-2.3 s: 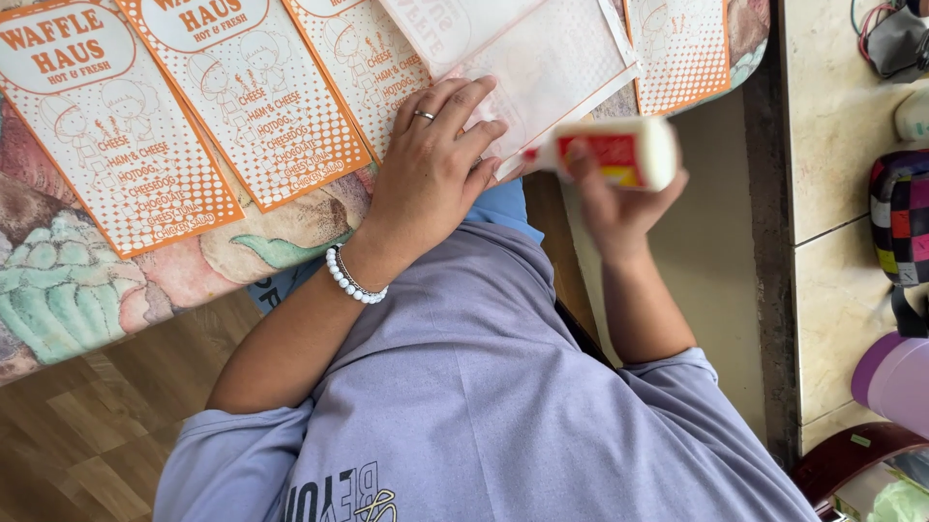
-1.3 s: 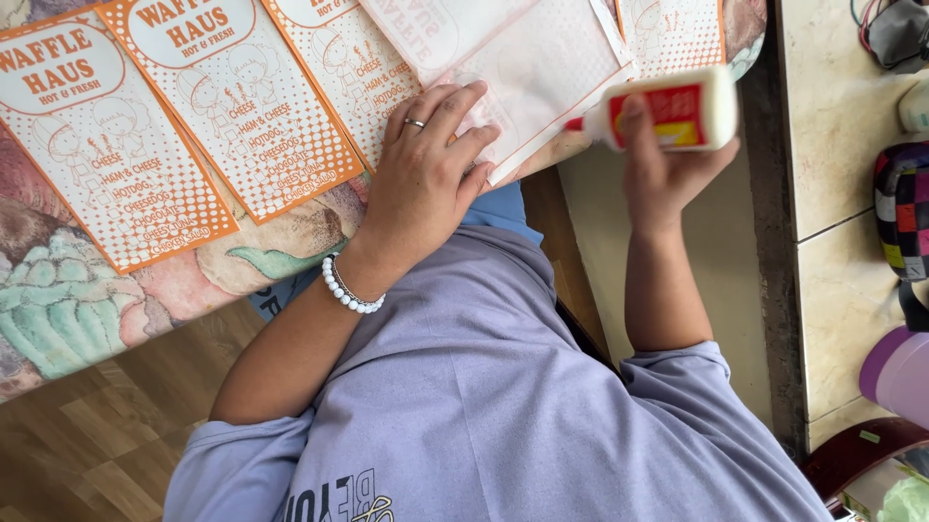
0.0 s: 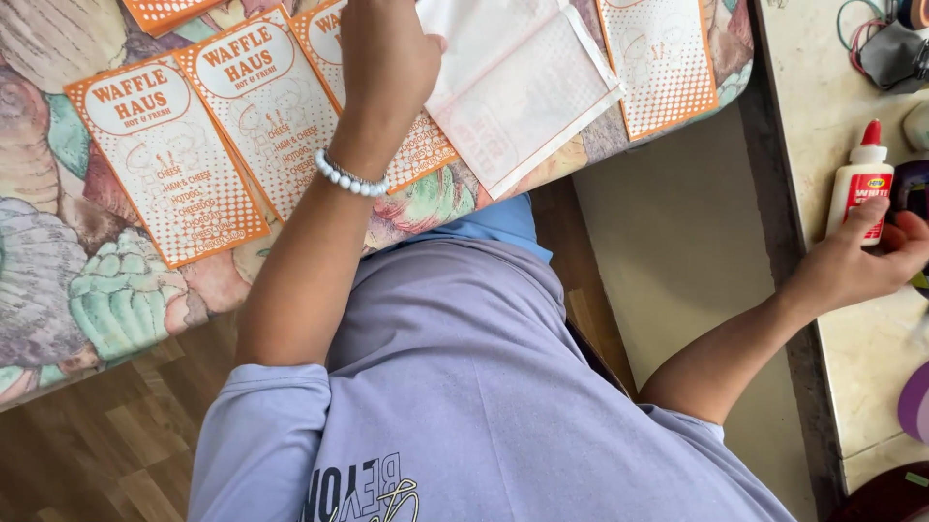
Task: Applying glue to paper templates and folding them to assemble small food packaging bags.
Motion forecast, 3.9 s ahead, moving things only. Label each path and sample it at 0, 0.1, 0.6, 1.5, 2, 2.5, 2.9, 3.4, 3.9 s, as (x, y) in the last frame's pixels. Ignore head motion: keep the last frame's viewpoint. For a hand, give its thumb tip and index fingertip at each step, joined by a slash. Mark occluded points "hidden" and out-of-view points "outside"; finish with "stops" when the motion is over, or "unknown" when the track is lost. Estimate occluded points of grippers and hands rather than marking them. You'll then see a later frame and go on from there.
orange and white Waffle Haus paper template: (508, 84) (520, 87) (559, 99) (480, 176) (443, 165) (408, 188) (364, 198) (394, 185) (440, 149)
left hand: (443, 41)/outside (453, 51)/(443, 4) (521, 86)/(519, 27) (466, 176)/(445, 171) (395, 150)/(399, 142) (357, 168)/(360, 162) (336, 178)/(338, 166) (305, 193)/(292, 100) (342, 128)/(349, 125)
right hand: (889, 206)/(906, 219) (912, 211)/outside outside (550, 176)/(657, 22) (479, 151)/(581, 30) (484, 144)/(542, 61) (390, 138)/(410, 147) (463, 173)/(466, 36) (541, 103)/(622, 6)

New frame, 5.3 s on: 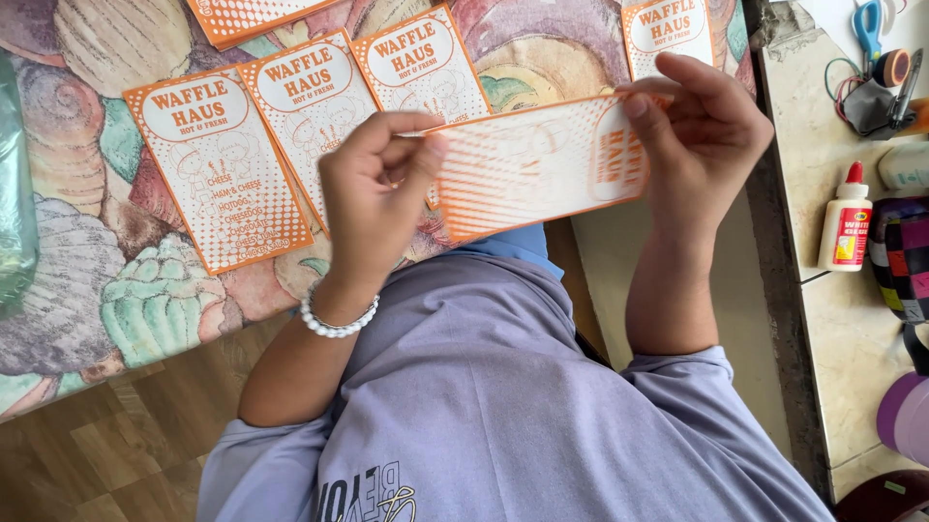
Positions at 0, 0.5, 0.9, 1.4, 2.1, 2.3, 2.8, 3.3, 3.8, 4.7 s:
white glue bottle with red cap: (846, 226) (846, 226) (846, 226) (846, 226) (846, 226) (846, 226) (846, 226) (846, 226) (854, 228) (708, 183)
orange and white Waffle Haus paper template: (537, 165) (559, 158) (565, 159) (628, 157) (697, 60) stops
orange and white Waffle Haus paper template: (422, 80) (422, 80) (422, 80) (422, 80) (431, 95) (498, 94) (538, 123) (542, 91) (531, 97) (531, 97)
left hand: (444, 142)/(434, 123) (516, 222)/(513, 153) (513, 223)/(512, 152) (540, 226)/(540, 166) (473, 172)/(498, 148) (518, 165)/(523, 139) (517, 171)/(488, 119) (469, 213)/(509, 145) (485, 185)/(485, 145) (477, 188)/(478, 151)
right hand: (629, 94)/(664, 60) (526, 184)/(516, 126) (620, 115)/(611, 84) (655, 187)/(726, 131) (721, 28)/(739, 20) (578, 156)/(612, 87) (570, 153)/(622, 85) (657, 130)/(681, 100) (826, 248)/(871, 228) (687, 178)/(752, 169)

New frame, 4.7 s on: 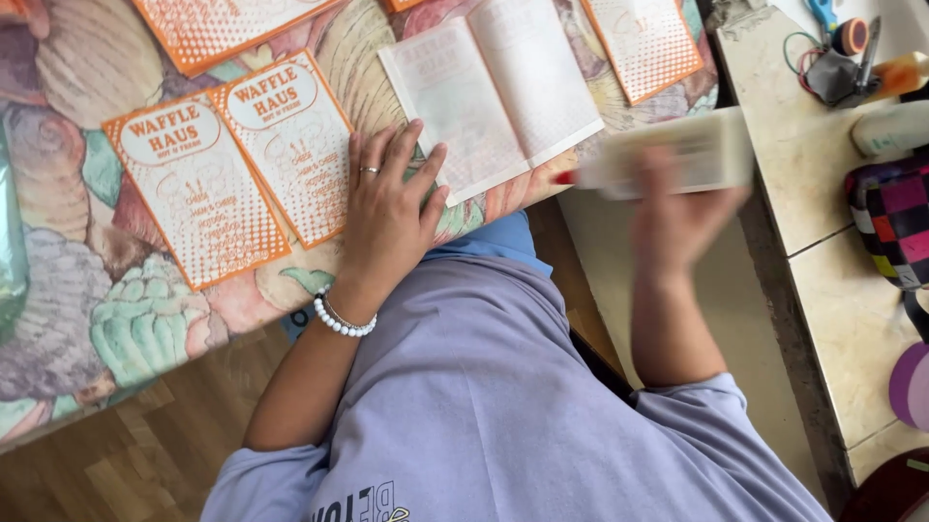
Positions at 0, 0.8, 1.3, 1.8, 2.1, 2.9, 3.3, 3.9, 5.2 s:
white glue bottle with red cap: (668, 160) (511, 181) (524, 175) (551, 161) (577, 150) (679, 160) (551, 174) (575, 151) (642, 125)
orange and white Waffle Haus paper template: (493, 90) (493, 90) (493, 90) (493, 90) (493, 90) (473, 94) (473, 95) (472, 99) (479, 102)
left hand: (446, 185)/(444, 150) (447, 187)/(440, 150) (448, 185)/(439, 147) (452, 187)/(445, 147) (453, 185)/(445, 146) (490, 184)/(486, 142) (468, 189)/(470, 156) (461, 189)/(465, 153) (460, 192)/(467, 175)
right hand: (648, 157)/(708, 141) (495, 177)/(523, 165) (509, 172)/(548, 156) (537, 158)/(584, 155) (562, 136)/(590, 138) (673, 143)/(686, 145) (528, 168)/(553, 154) (555, 150)/(596, 140) (623, 113)/(641, 114)

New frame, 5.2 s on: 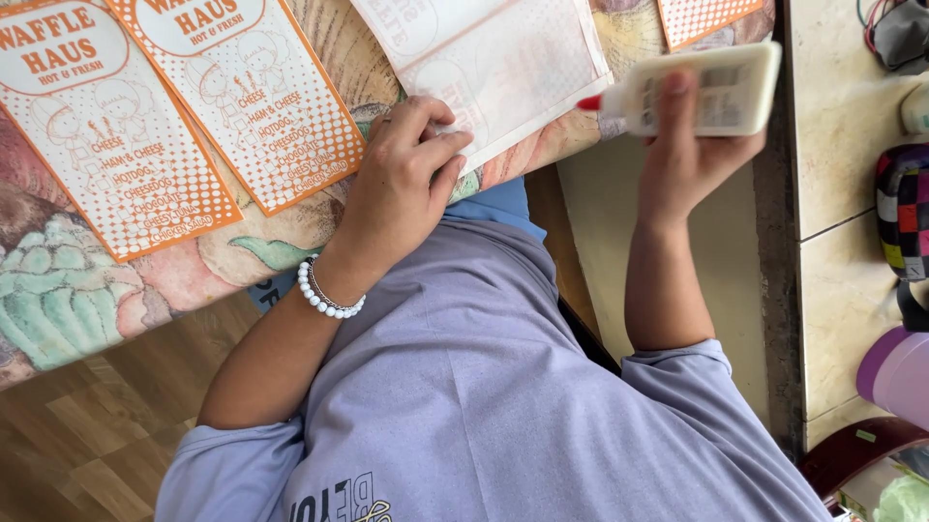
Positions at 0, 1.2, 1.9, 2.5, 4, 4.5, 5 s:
white glue bottle with red cap: (694, 94) (840, 70) (867, 189) stops
orange and white Waffle Haus paper template: (486, 36) (494, 33) (532, 66) (535, 73) (437, 175) (502, 119) (527, 123)
left hand: (457, 158)/(468, 137) (468, 148)/(465, 134) (511, 113)/(493, 1) (524, 68)/(513, 33) (396, 168)/(382, 106) (354, 107)/(345, 90) (371, 99)/(371, 90)
right hand: (672, 74)/(690, 75) (873, 70)/(842, 45) (896, 189)/outside (707, 131)/(789, 93) (490, 162)/(482, 37) (618, 76)/outside (659, 69)/outside

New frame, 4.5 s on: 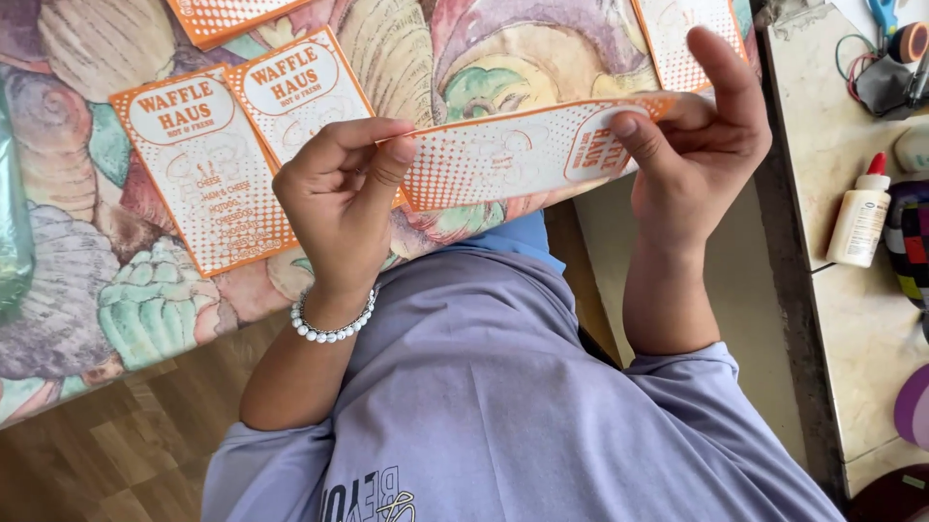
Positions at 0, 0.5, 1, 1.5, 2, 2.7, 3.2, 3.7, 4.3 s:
orange and white Waffle Haus paper template: (523, 154) (544, 156) (525, 151) (517, 158) (558, 175) (698, 47) stops
orange and white Waffle Haus paper template: (305, 109) (305, 109) (305, 109) (305, 109) (305, 109) (316, 126) (394, 134) (500, 127) (514, 109)
left hand: (408, 141)/(402, 129) (422, 135)/(420, 130) (446, 142)/(438, 88) (499, 216)/(478, 136) (542, 239)/(509, 166) (393, 202)/(401, 181) (419, 187)/(390, 156) (490, 191)/(446, 149) (469, 210)/(487, 166)
right hand: (617, 118)/(712, 34) (649, 111)/(725, 42) (600, 70)/(591, 67) (526, 142)/(514, 98) (590, 219)/(645, 167) (740, 25)/outside (489, 204)/(510, 119) (475, 209)/(572, 91) (631, 107)/(693, 67)

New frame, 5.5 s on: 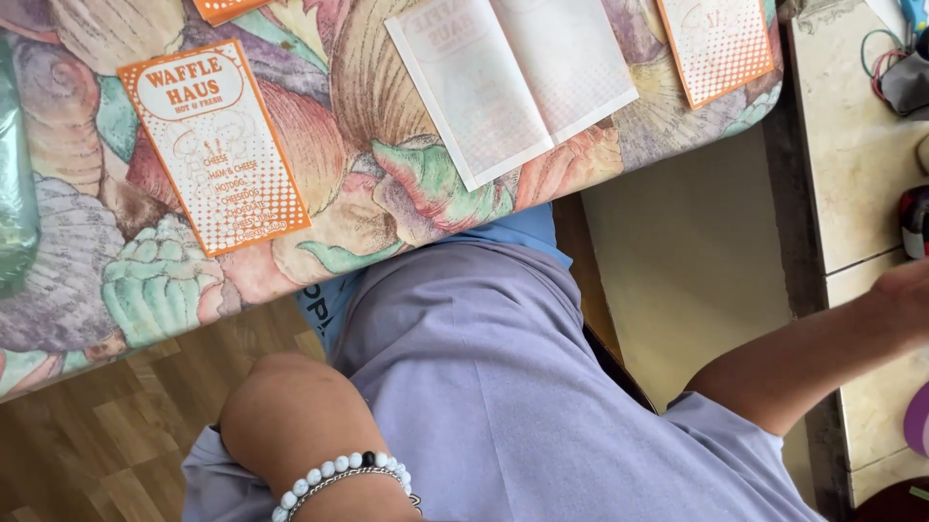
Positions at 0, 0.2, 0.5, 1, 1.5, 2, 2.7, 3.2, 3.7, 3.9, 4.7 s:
white glue bottle with red cap: (890, 138) (894, 120) (640, 147) (576, 151) (582, 148) (561, 162) (609, 132) (596, 143) (581, 152) (588, 145) (729, 156)
orange and white Waffle Haus paper template: (514, 65) (514, 65) (514, 65) (514, 65) (514, 65) (514, 65) (514, 65) (514, 65) (514, 65) (514, 65) (498, 130)
left hand: (458, 254)/(452, 263) (464, 239)/(473, 238) (471, 216)/(501, 199) (466, 181)/(479, 140) (465, 185)/(475, 142) (465, 185)/(475, 140) (465, 186)/(476, 140) (466, 185)/(475, 140) (466, 184)/(475, 140) (467, 185)/(476, 140) (448, 180)/(466, 138)

